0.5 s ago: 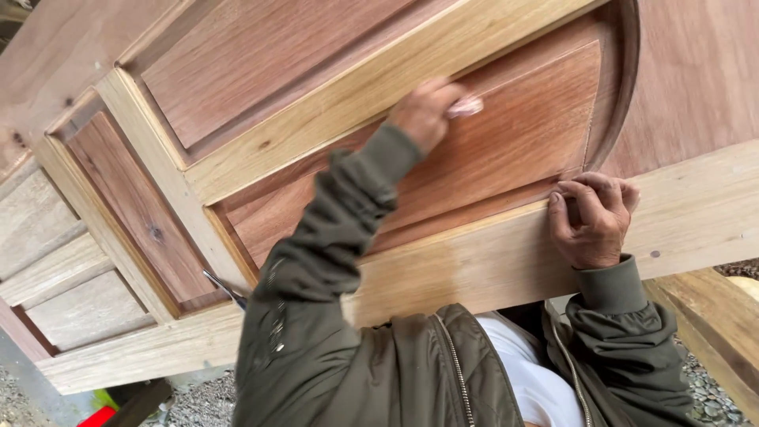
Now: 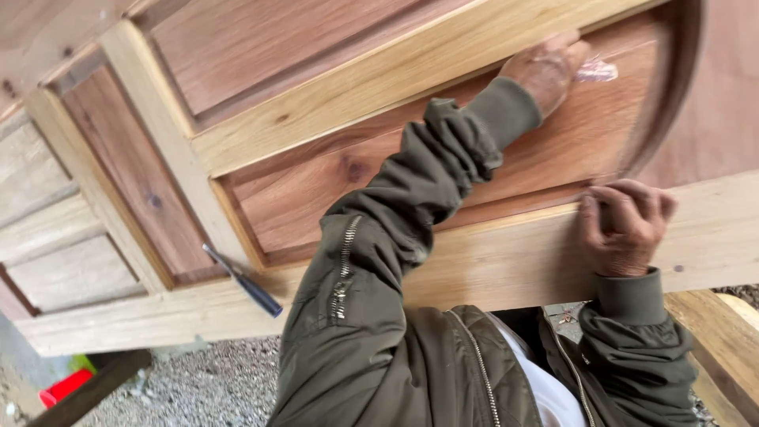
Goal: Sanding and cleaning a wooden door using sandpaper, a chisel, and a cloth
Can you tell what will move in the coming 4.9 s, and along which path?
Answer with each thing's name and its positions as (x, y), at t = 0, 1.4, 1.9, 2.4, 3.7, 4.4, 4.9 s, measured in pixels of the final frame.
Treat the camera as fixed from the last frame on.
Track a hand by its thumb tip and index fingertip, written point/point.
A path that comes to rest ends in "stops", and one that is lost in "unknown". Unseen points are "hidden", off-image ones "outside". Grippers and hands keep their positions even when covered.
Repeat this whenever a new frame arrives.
small folded piece of sandpaper: (595, 71) (315, 165) (347, 155) (614, 85) (422, 136) (471, 127) (250, 187)
left hand: (565, 63)/(579, 67) (293, 167)/(309, 162) (330, 151)/(340, 156) (589, 71)/(593, 80) (397, 131)/(412, 135) (440, 122)/(460, 120) (248, 190)/(255, 182)

